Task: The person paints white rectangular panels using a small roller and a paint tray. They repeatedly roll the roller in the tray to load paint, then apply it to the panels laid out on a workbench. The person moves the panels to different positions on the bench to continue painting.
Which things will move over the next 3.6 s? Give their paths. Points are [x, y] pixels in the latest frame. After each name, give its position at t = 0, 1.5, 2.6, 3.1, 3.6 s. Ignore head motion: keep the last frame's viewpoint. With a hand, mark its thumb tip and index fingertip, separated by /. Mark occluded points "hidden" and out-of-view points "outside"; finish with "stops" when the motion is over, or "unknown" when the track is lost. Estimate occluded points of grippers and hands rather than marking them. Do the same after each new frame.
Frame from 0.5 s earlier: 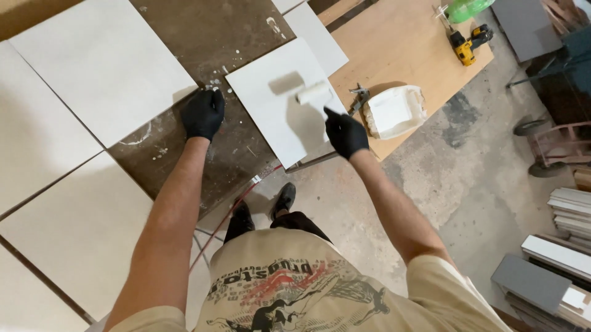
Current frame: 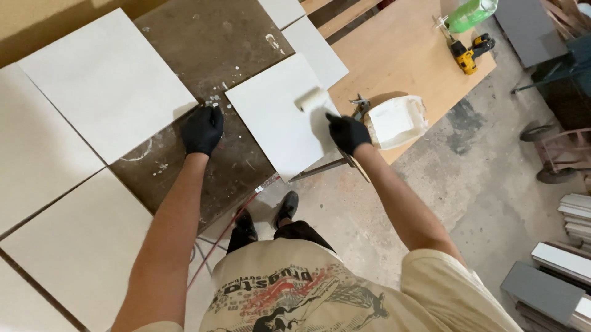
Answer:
small white paint roller: [312, 100] [306, 81] [328, 109] [324, 127] [377, 109]
right hand: [330, 124]/[329, 118] [325, 105]/[320, 94] [344, 137]/[340, 125] [344, 153]/[337, 138] [358, 145]/[359, 139]

